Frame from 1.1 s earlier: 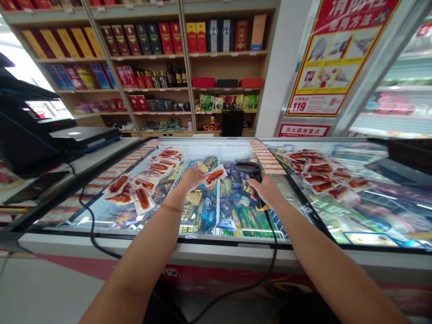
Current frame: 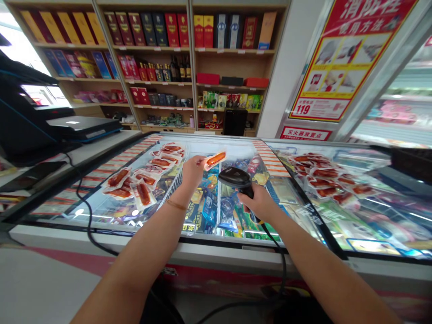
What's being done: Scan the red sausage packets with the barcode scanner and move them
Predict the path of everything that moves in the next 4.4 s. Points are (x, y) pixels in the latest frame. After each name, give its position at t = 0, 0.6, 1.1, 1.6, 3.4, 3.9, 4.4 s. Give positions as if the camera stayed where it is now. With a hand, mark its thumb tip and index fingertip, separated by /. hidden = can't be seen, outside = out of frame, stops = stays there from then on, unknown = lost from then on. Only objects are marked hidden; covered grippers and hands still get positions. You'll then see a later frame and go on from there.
black barcode scanner: (238, 180) (238, 178) (344, 164) (390, 167) (258, 169) (255, 170) (252, 171)
red sausage packet: (215, 160) (212, 160) (271, 156) (318, 155) hidden hidden hidden
left hand: (204, 161)/(207, 160) (202, 161)/(204, 159) (262, 157)/(262, 156) (313, 153)/(309, 148) (225, 170)/(226, 166) (212, 173)/(210, 173) (214, 180)/(212, 176)
right hand: (237, 195)/(241, 194) (240, 192)/(242, 191) (335, 174)/(339, 178) (374, 175)/(379, 179) (254, 177)/(255, 176) (252, 179)/(253, 179) (250, 181)/(251, 180)

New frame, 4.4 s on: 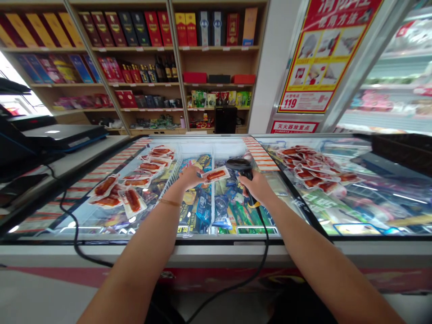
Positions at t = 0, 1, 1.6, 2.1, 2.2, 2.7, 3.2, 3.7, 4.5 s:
black barcode scanner: (241, 168) (240, 169) (229, 173) (229, 174) (229, 174) (280, 154) (360, 153) (290, 152) (244, 164)
red sausage packet: (215, 175) (223, 178) (207, 160) (209, 159) (209, 159) (238, 155) (306, 147) hidden hidden
left hand: (206, 180)/(203, 176) (214, 185)/(212, 179) (200, 162)/(202, 161) (201, 161)/(202, 162) (201, 162)/(201, 162) (230, 157)/(230, 156) (299, 148)/(299, 144) (237, 159)/(235, 153) (198, 188)/(191, 177)
right hand: (239, 178)/(241, 177) (238, 179)/(241, 180) (231, 187)/(232, 184) (230, 188)/(232, 186) (230, 188)/(232, 186) (275, 163)/(277, 166) (347, 160)/(351, 165) (283, 160)/(286, 162) (238, 170)/(242, 171)

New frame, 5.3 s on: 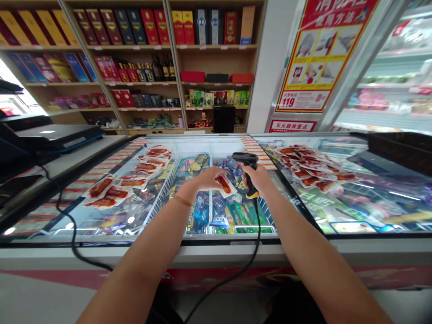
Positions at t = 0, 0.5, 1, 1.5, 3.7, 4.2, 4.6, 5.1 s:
black barcode scanner: (247, 162) (239, 165) (223, 170) (222, 172) (243, 160) (247, 162) (245, 163) (239, 166)
red sausage packet: (223, 184) (214, 169) (210, 162) (205, 155) hidden hidden hidden hidden
red sausage packet: (101, 187) (101, 187) (101, 187) (101, 187) hidden hidden hidden (208, 159)
left hand: (222, 188)/(227, 177) (205, 168)/(207, 166) unknown
right hand: (241, 167)/(245, 169) (233, 173)/(237, 172) (223, 185)/(225, 182) (222, 186)/(224, 184) (239, 168)/(242, 169) (241, 170)/(245, 171) (241, 172)/(243, 172) (237, 176)/(239, 176)

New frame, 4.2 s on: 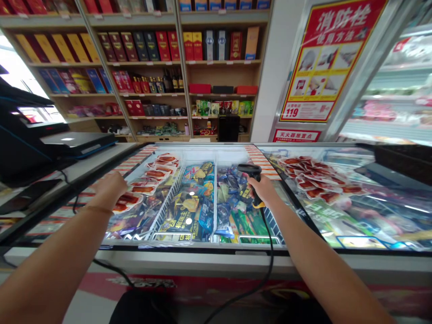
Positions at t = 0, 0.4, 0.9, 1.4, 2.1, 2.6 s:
black barcode scanner: (252, 172) (250, 173) (244, 175) (237, 178) (243, 175) (339, 162)
red sausage packet: hidden hidden (216, 167) (219, 165) (226, 164) (303, 156)
right hand: (247, 179)/(250, 181) (246, 181)/(249, 181) (243, 185)/(245, 185) (237, 192)/(240, 190) (243, 186)/(245, 185) (329, 169)/(332, 173)

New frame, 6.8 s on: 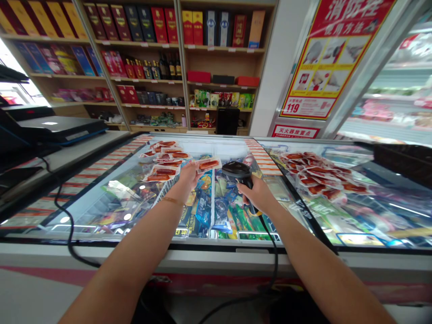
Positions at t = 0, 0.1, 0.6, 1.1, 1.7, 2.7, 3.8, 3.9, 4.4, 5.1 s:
black barcode scanner: (239, 172) (238, 171) (231, 177) (232, 177) (323, 160) (255, 158) (244, 168) (240, 168) (226, 173) (236, 169)
red sausage packet: (209, 164) (208, 163) (206, 158) (238, 157) (279, 155) hidden hidden hidden hidden hidden
red sausage packet: (166, 171) (166, 171) (166, 171) (166, 171) (166, 171) hidden (189, 157) (199, 160) (204, 161) (209, 162)
right hand: (237, 186)/(241, 184) (236, 186)/(240, 185) (232, 193)/(234, 190) (233, 190)/(236, 188) (314, 169)/(317, 172) (249, 165)/(252, 168) (240, 177)/(241, 176) (237, 179)/(238, 177) (225, 187)/(227, 186) (234, 180)/(235, 180)

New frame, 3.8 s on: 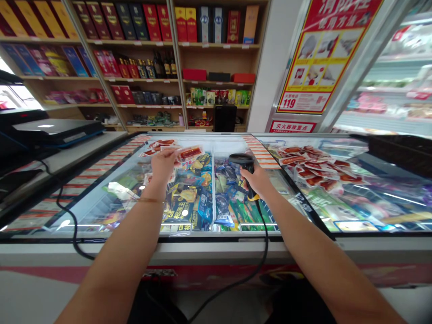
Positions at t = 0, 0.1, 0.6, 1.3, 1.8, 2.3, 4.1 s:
black barcode scanner: (244, 163) (240, 163) (226, 168) (235, 164) (336, 147) (336, 152) (243, 167)
red sausage packet: (189, 154) (199, 157) (204, 157) (209, 159) (288, 146) hidden hidden
left hand: (178, 153)/(179, 152) (187, 156)/(188, 154) (194, 157)/(195, 156) (200, 160)/(201, 159) (276, 145)/(274, 145) unknown
right hand: (240, 172)/(241, 171) (237, 173)/(238, 172) (226, 181)/(228, 181) (234, 175)/(235, 174) (325, 155)/(326, 162) (328, 159)/(328, 163) (241, 176)/(242, 175)

